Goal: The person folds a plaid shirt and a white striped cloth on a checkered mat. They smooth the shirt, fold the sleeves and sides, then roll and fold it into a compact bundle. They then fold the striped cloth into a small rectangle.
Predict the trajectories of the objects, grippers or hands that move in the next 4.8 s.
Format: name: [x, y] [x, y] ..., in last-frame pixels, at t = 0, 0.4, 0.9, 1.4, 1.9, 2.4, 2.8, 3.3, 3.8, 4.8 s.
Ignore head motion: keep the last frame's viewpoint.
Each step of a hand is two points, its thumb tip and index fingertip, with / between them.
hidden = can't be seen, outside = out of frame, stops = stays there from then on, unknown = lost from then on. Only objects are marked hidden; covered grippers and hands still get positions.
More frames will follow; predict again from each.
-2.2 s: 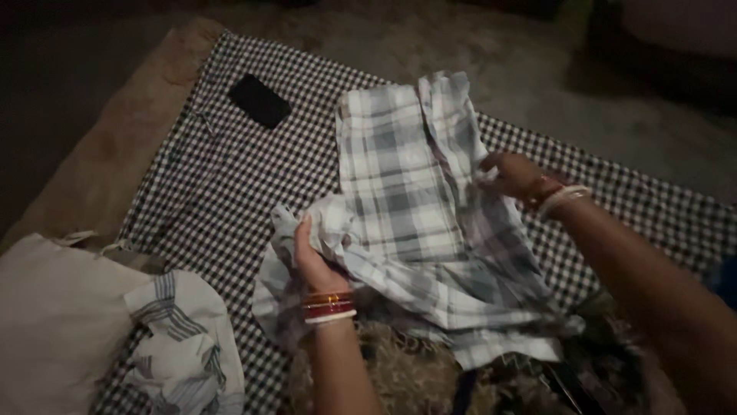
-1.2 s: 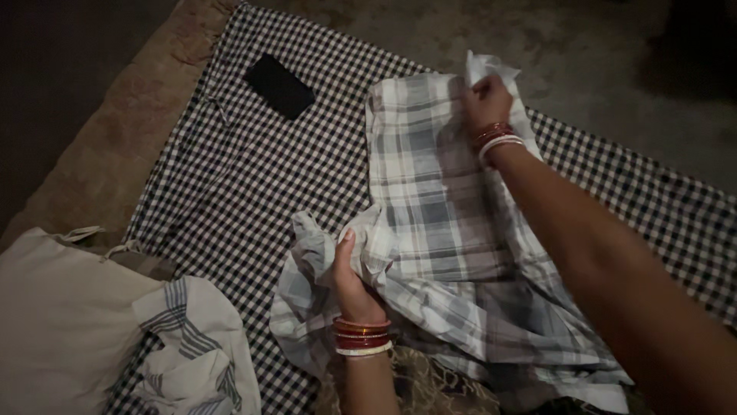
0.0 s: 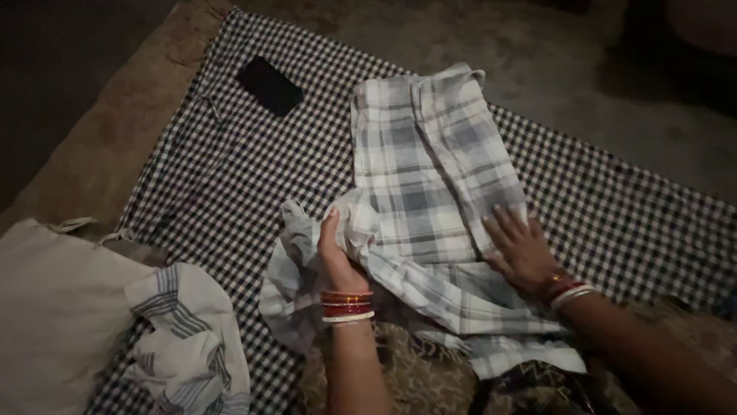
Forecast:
grey and white plaid shirt: [428, 231] [431, 234] [433, 243] [439, 254] [435, 248] [442, 253] [440, 241] [442, 237] [440, 228] [442, 219]
left hand: [331, 213]/[344, 200] [315, 227]/[333, 207] [313, 241]/[327, 216] [302, 254]/[312, 221] [265, 262]/[273, 225] [205, 296]/[221, 241] [217, 276]/[238, 239] [221, 278]/[230, 246] [355, 82]/[360, 67] [468, 118]/[442, 96]
right hand: [485, 254]/[486, 218] [484, 254]/[484, 223] [489, 277]/[491, 242] [515, 345]/[515, 335] [518, 333]/[518, 328] [518, 334]/[517, 334] [538, 295]/[529, 295] [530, 306]/[529, 309] [534, 297]/[531, 291] [536, 295]/[535, 299]

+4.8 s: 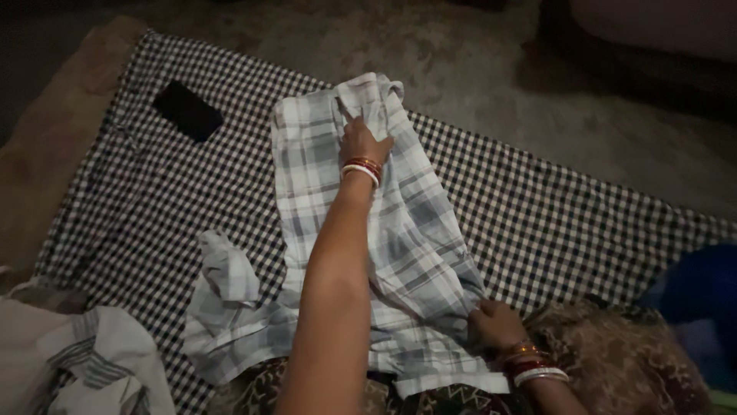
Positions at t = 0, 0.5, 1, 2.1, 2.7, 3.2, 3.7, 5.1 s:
left hand: [388, 142]/[361, 121] [374, 61]/[381, 64] [368, 131]/[366, 135] [324, 227]/[326, 224] [248, 283]/[243, 285] [242, 299]/[214, 311] [238, 294]/[215, 308] [197, 283]/[184, 289]
right hand: [474, 313]/[476, 314] [475, 315]/[478, 318] [474, 315]/[479, 320] [475, 313]/[475, 317] [484, 318]/[487, 314] [486, 314]/[491, 309] [485, 315]/[483, 316] [484, 316]/[489, 315]

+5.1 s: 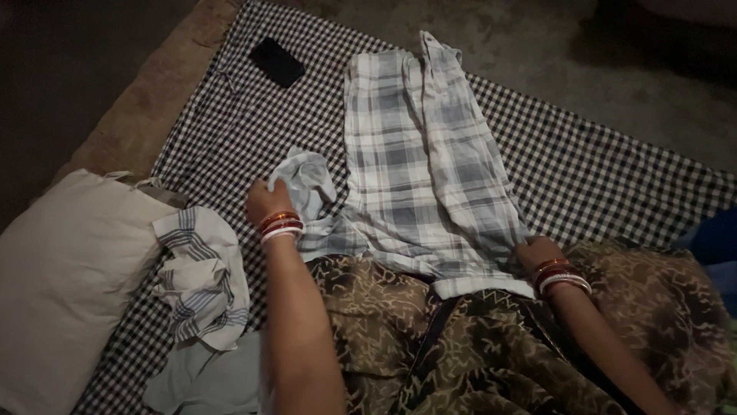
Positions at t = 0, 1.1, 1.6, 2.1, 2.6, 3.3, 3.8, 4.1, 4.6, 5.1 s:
grey and white plaid shirt: [424, 178] [429, 181] [426, 182] [428, 184] [433, 184] [439, 185] [442, 185] [445, 179] [451, 180] [456, 177]
left hand: [279, 181]/[267, 186] [344, 169]/[348, 168] [407, 189]/[405, 175] [469, 233]/[472, 220] [480, 264]/[483, 239] [398, 220]/[388, 204] [382, 208]/[363, 200] [402, 211]/[396, 194] [424, 226]/[425, 215] [375, 212]/[369, 210]
right hand: [520, 245]/[524, 249] [524, 246]/[526, 248] [505, 216]/[506, 223] [485, 180]/[466, 173] [530, 161]/[509, 154] [636, 152]/[622, 133] [664, 177]/[656, 157] unknown

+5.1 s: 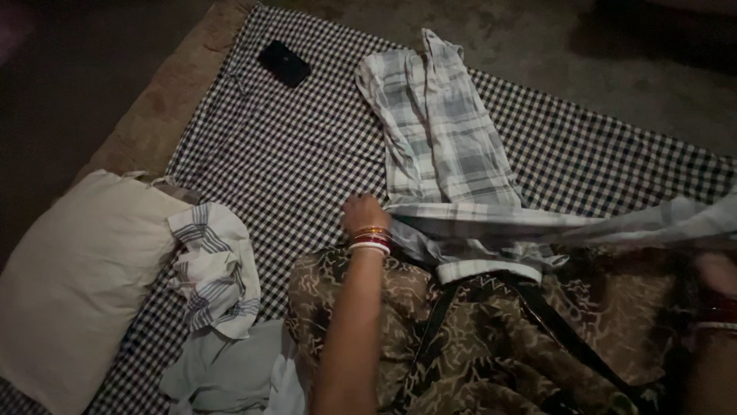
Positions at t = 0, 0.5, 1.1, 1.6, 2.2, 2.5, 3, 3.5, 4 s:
left hand: [373, 207]/[367, 205] [382, 221]/[379, 212] [406, 231]/[403, 229] [408, 250]/[406, 251] [388, 121]/[386, 133] [382, 97]/[368, 112] [390, 64]/[374, 59] [439, 73]/[416, 47] [405, 107]/[391, 95]

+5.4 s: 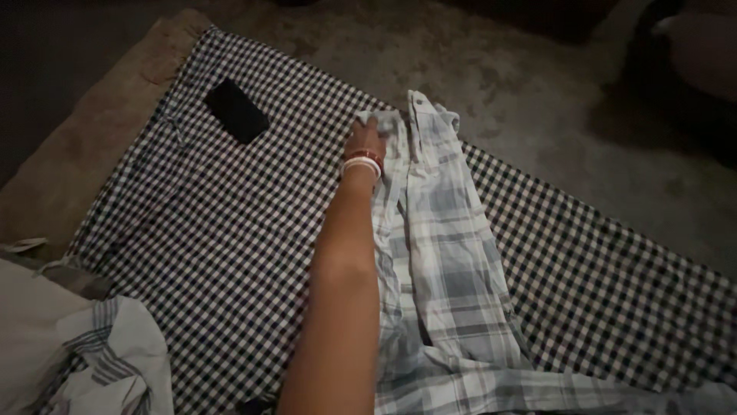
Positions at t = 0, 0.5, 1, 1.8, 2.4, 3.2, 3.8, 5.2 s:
grey and white plaid shirt: [438, 288] [432, 289] [436, 287] [439, 300] [431, 305] [432, 289] [435, 294] [437, 321]
left hand: [379, 140]/[374, 122] [360, 131]/[343, 111] [395, 206]/[363, 176] [382, 353]/[354, 324] [370, 370]/[367, 369] [401, 370]/[399, 360] [387, 380]/[383, 376] outside

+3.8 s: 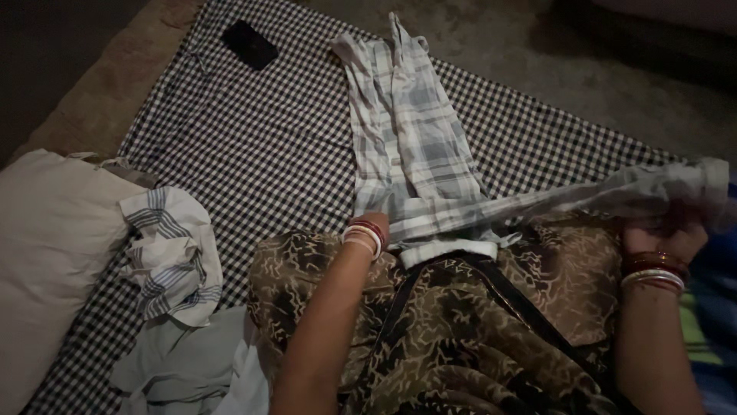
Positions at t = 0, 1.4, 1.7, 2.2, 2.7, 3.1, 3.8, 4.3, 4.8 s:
left hand: [378, 233]/[375, 234] [558, 219]/[564, 195] [570, 188]/[569, 171] [569, 189]/[567, 170] [386, 219]/[386, 221] [411, 239]/[401, 212] [383, 233]/[377, 239] [385, 236]/[380, 241] [387, 248]/[381, 252]
right hand: [689, 202]/[680, 190] [608, 193]/[588, 182] [618, 197]/[590, 171] [579, 187]/[584, 176] outside/[729, 143] outside/[723, 151] outside/[729, 178] [694, 128]/[670, 119] outside

